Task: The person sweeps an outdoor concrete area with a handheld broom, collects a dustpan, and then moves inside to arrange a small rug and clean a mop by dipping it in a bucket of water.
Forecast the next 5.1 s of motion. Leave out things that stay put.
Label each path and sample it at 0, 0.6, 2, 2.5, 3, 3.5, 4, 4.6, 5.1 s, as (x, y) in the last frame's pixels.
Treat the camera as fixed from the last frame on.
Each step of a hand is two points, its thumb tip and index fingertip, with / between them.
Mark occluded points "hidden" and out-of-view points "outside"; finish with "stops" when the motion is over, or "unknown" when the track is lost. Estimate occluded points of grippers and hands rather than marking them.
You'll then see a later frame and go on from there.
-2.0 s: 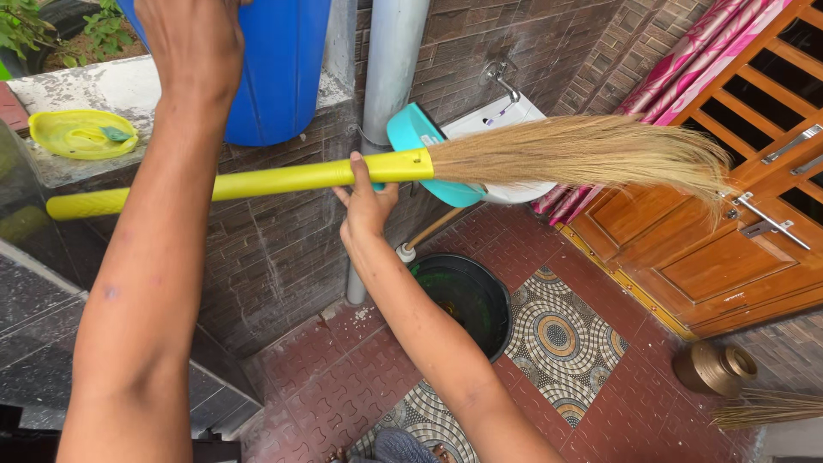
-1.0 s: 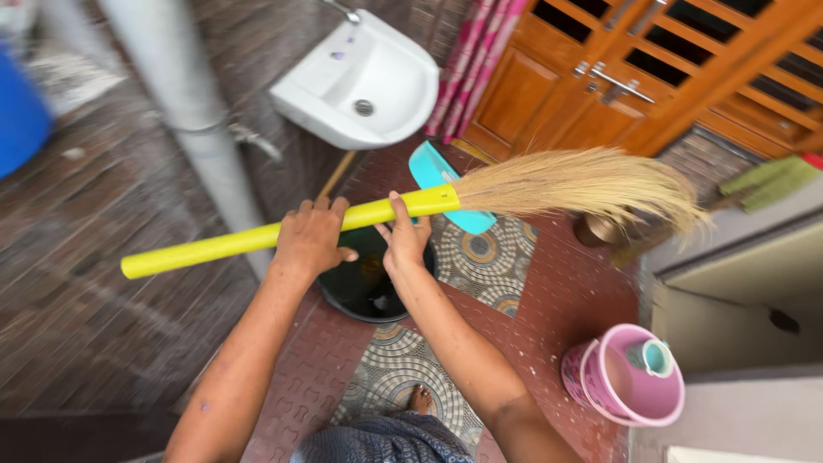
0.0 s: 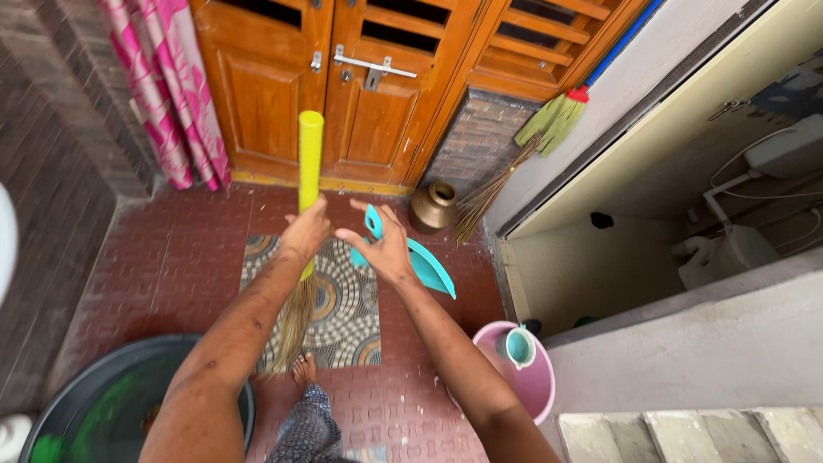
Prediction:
grass broom with yellow handle: (307, 251) (374, 95) (303, 34) outside outside outside outside outside outside
turquoise dustpan: (414, 261) (385, 78) (335, 1) outside outside outside outside outside outside
left hand: (313, 228)/(302, 222) (340, 123)/(348, 118) (296, 6)/outside outside outside outside outside outside outside
right hand: (345, 232)/(354, 211) (367, 83)/(375, 74) (294, 44)/(290, 32) outside outside outside outside outside outside

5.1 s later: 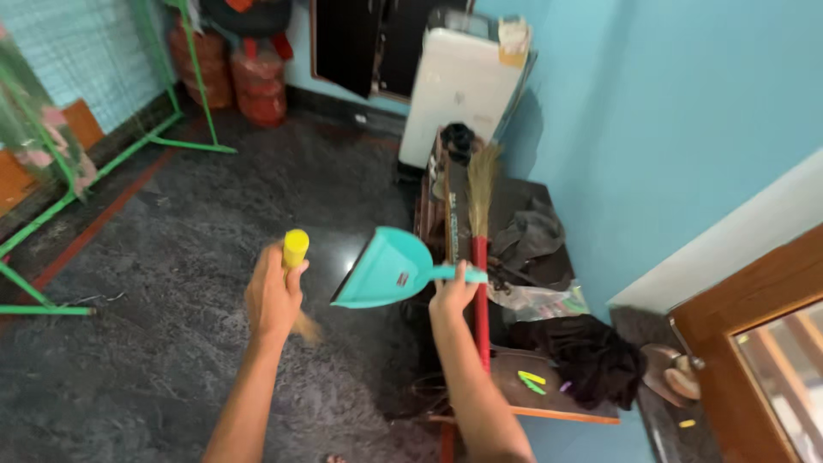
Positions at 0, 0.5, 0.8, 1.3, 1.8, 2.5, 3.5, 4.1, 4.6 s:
grass broom with yellow handle: (294, 252) (297, 102) (330, 64) (372, 31) (391, 26) (412, 50) (409, 50) (436, 1) (500, 21)
turquoise dustpan: (392, 270) (381, 168) (382, 128) (398, 77) (424, 76) (443, 108) (449, 100) stops
left hand: (304, 259)/(285, 243) (304, 113)/(294, 98) (331, 74)/(326, 58) (373, 37)/(370, 26) (404, 31)/(407, 20) (425, 58)/(428, 52) (423, 61)/(431, 56) (435, 13)/(444, 7) (460, 31)/(472, 29)
right hand: (463, 258)/(467, 258) (430, 169)/(434, 169) (429, 131)/(431, 134) (431, 84)/(437, 88) (452, 82)/(460, 83) (460, 121)/(467, 122) (423, 107)/(422, 108) (437, 17)/(435, 20) (494, 49)/(507, 33)

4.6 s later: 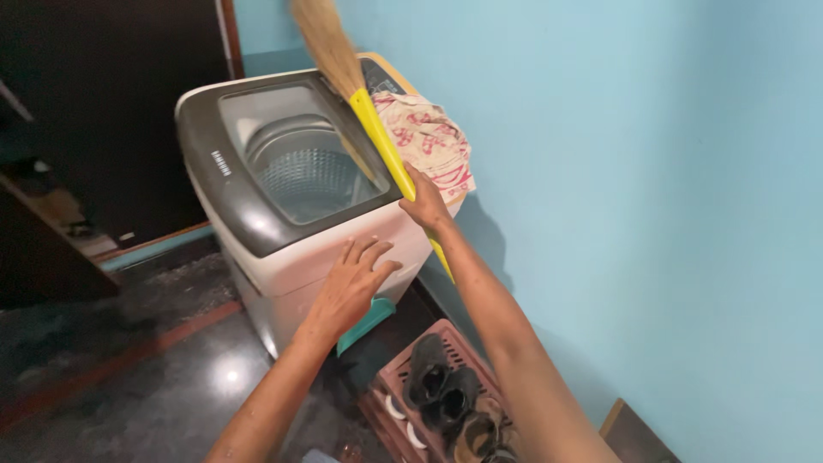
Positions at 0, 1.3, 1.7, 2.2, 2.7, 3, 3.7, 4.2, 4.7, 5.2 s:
left hand: (370, 280)/(397, 263) outside outside outside outside outside outside outside outside outside
right hand: (402, 201)/(407, 158) outside outside outside outside outside outside outside outside outside

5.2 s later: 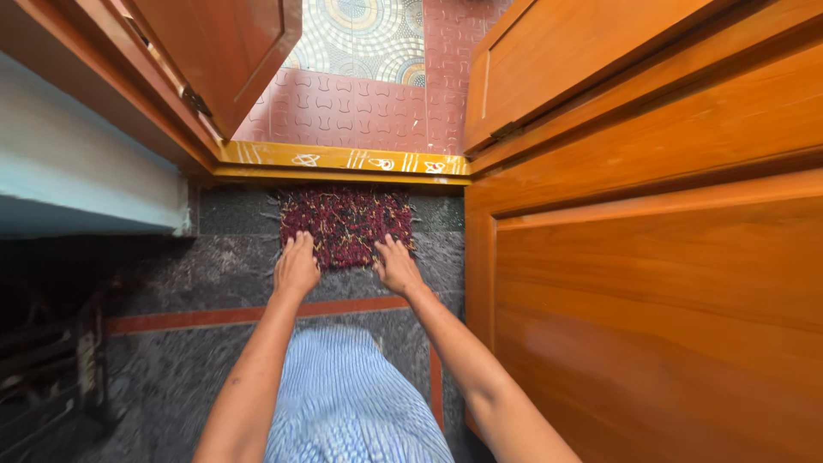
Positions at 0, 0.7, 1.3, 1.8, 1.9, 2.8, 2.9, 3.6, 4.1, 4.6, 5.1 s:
small shaggy maroon rug: (346, 226) (348, 230) (345, 231) (357, 203) (351, 200) outside outside outside hidden hidden hidden
left hand: (313, 258)/(307, 230) (321, 243)/(284, 235) (315, 246)/(280, 242) (370, 208)/(356, 195) (370, 203)/(351, 186) (8, 400)/outside outside outside outside outside outside
right hand: (376, 265)/(377, 241) (354, 235)/(355, 217) (349, 237)/(349, 217) (376, 264)/(376, 217) (371, 267)/(371, 226) outside outside outside outside outside outside

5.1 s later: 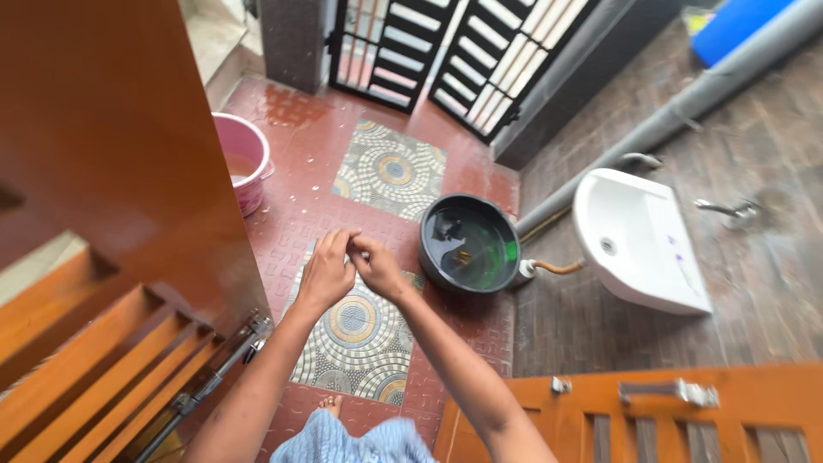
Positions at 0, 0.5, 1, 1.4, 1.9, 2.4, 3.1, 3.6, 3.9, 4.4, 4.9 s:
left hand: (346, 264)/(355, 234) (279, 150)/(271, 128) (119, 127)/(97, 103) outside outside outside outside unknown
right hand: (351, 254)/(345, 246) (278, 150)/(269, 146) (128, 124)/(110, 128) outside outside unknown

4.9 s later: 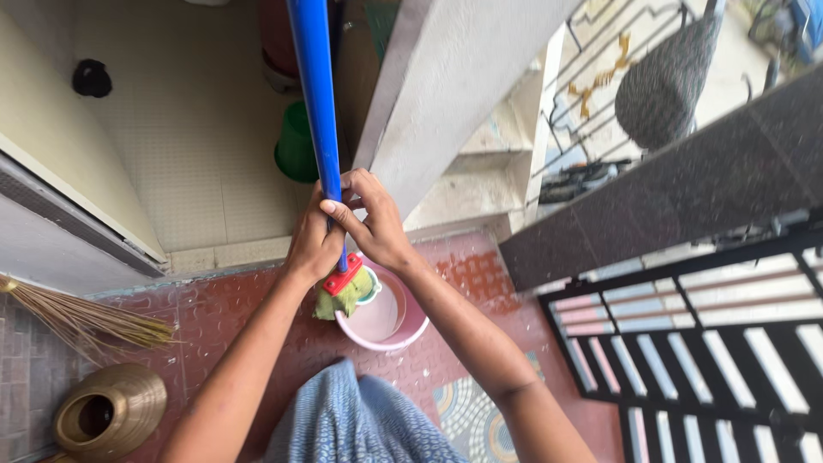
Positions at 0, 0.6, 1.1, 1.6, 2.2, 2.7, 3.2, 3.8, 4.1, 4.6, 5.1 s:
mop with blue handle and green head: (328, 174) (290, 242) (242, 277) (240, 273) (380, 212) (390, 218) (267, 135) stops
turquoise mug with white rim: (365, 284) (365, 284) (362, 290) (370, 294) (416, 305) (423, 313) (347, 280) (269, 169) (316, 124) (332, 119) (323, 120)
left hand: (346, 207)/(344, 185) (316, 246)/(316, 258) (288, 265)/(290, 279) (289, 260)/(293, 275) (424, 215)/(414, 234) (432, 248)/(417, 246) (363, 219)/(341, 194) (220, 191)/(205, 177) (240, 151)/(229, 139) (286, 80)/(291, 68) (288, 78)/(289, 68)
right hand: (324, 205)/(333, 190) (366, 283)/(366, 276) (355, 326)/(353, 311) (396, 285)/(391, 286) (419, 301)/(430, 305) (422, 322)/(433, 322) (342, 295)/(349, 288) (259, 183)/(256, 170) (300, 137)/(298, 118) (310, 131)/(313, 121) (299, 130)/(300, 125)

